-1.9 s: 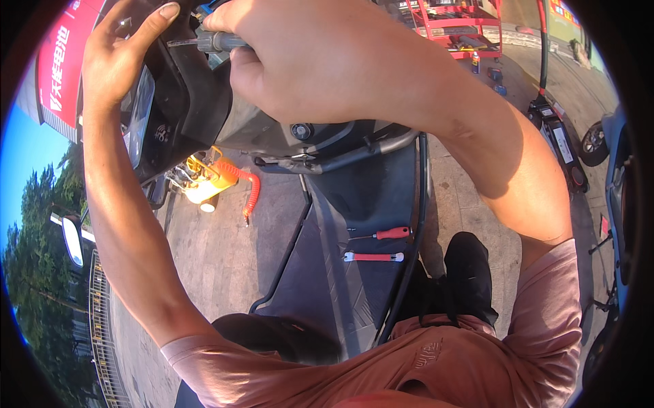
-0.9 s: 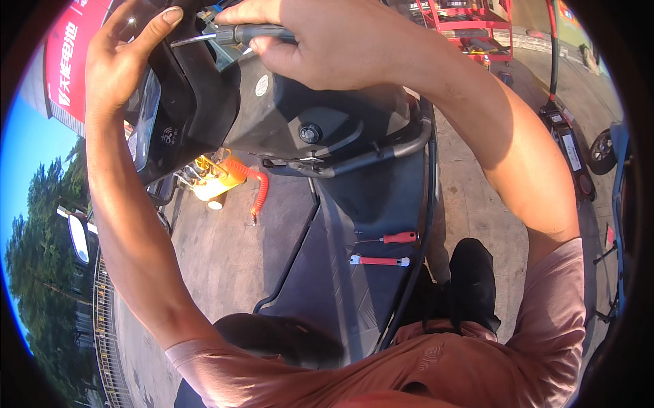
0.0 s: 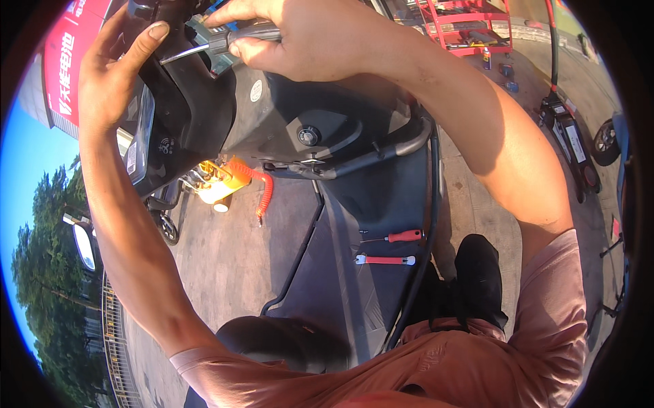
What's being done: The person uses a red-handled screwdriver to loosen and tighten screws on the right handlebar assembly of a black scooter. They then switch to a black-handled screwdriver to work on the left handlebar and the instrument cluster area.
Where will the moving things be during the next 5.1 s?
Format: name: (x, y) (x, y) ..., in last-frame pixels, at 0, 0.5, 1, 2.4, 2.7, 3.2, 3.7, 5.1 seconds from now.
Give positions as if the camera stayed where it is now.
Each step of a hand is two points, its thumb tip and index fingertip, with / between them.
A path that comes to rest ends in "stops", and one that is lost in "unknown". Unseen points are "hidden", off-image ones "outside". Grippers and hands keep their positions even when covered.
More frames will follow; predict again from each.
black-handled screwdriver: (231, 41) (224, 74) (217, 81) (198, 73) (237, 52) (230, 80) (229, 104) (222, 99)
left hand: (151, 32)/(135, 15) (149, 35)/(135, 15) (151, 35)/(136, 15) (162, 55)/(131, 17) (160, 62)/(130, 19) (148, 67)/(120, 29) (154, 63)/(129, 21) (163, 57)/(125, 14)
right hand: (251, 43)/(251, 36) (262, 92)/(262, 83) (244, 98)/(249, 85) (243, 96)/(230, 77) (243, 54)/(218, 41) (265, 93)/(252, 81) (265, 123)/(260, 114) (234, 108)/(212, 92)

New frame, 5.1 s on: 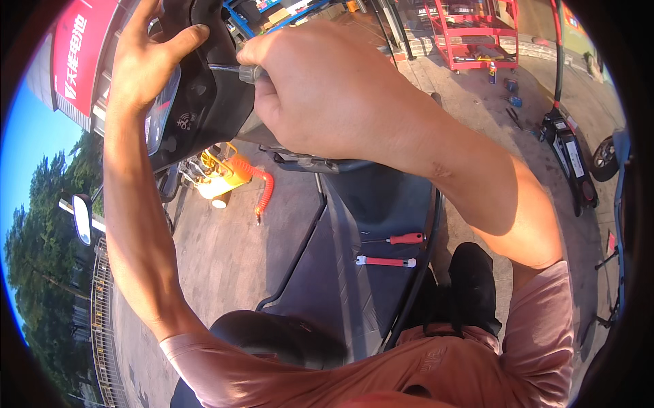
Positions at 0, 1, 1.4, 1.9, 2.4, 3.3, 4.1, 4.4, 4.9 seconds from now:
black-handled screwdriver: (257, 74) (282, 67) (281, 58) hidden hidden (295, 54) (294, 36) (290, 20) (300, 15)
red-handled screwdriver: (394, 240) (394, 240) (394, 240) (394, 240) (394, 239) (463, 209) (485, 68) (376, 93) (367, 97)
left hand: (199, 30)/outside (216, 27)/outside (212, 26)/(190, 5) unknown
right hand: (270, 84)/(247, 67) (295, 69)/(263, 58) (295, 62)/(275, 45) (283, 40)/outside (406, 230)/(405, 218) (484, 209)/(479, 195) (511, 112)/(509, 73) (425, 126)/(414, 91) (367, 103)/(347, 72)

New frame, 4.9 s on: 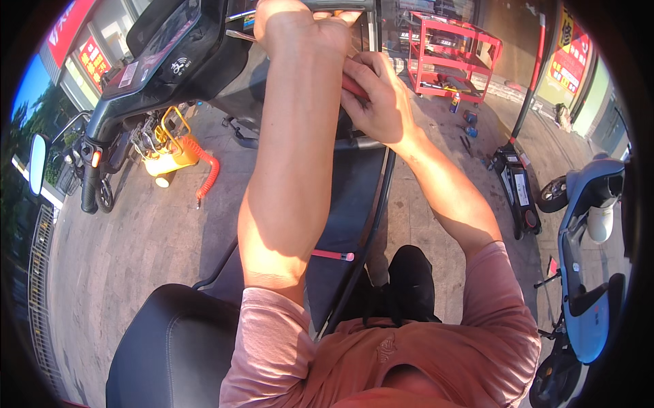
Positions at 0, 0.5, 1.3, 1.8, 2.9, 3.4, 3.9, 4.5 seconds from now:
black-handled screwdriver: (312, 4) (310, 4) (328, 10) (154, 53) (155, 109) (253, 109) (255, 100) (255, 97)
red-handled screwdriver: (347, 83) (347, 81) (349, 88) (303, 53) (296, 54) (296, 54) (294, 54) (292, 58)
left hand: outside outside outside (207, 42)/(164, 35) (185, 78)/(163, 66) (239, 82)/(259, 63) (222, 61)/(256, 55) (244, 64)/(252, 47)
right hand: (342, 92)/(334, 60) (347, 91)/(341, 60) (336, 100)/(326, 67) (322, 75)/(316, 46) (321, 70)/(319, 46) (335, 63)/(328, 44) (348, 57)/(332, 48) (323, 76)/(324, 61)

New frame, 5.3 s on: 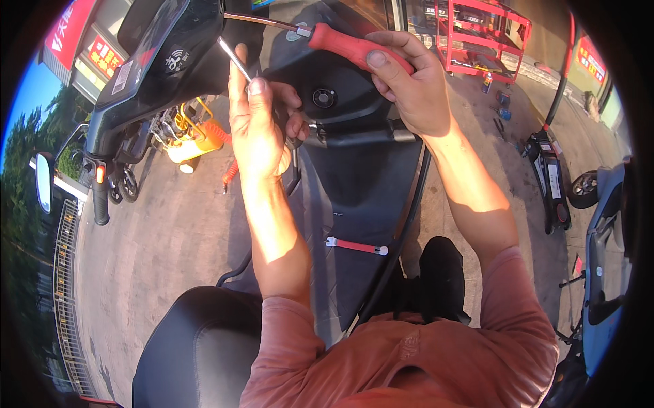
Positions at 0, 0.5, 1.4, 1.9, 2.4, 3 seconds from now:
black-handled screwdriver: (264, 98) (266, 80) (264, 76) (256, 78) (262, 107) (267, 98)
left hand: (258, 77)/(246, 51) (269, 69)/(273, 59) (265, 60)/(279, 58) (254, 66)/(271, 67) (243, 78)/(265, 75) (249, 73)/(271, 70)
right hand: (367, 55)/(363, 40) (368, 54)/(367, 41) (367, 56)/(366, 40) (370, 56)/(367, 41) (368, 56)/(365, 40) (358, 84)/(361, 50)

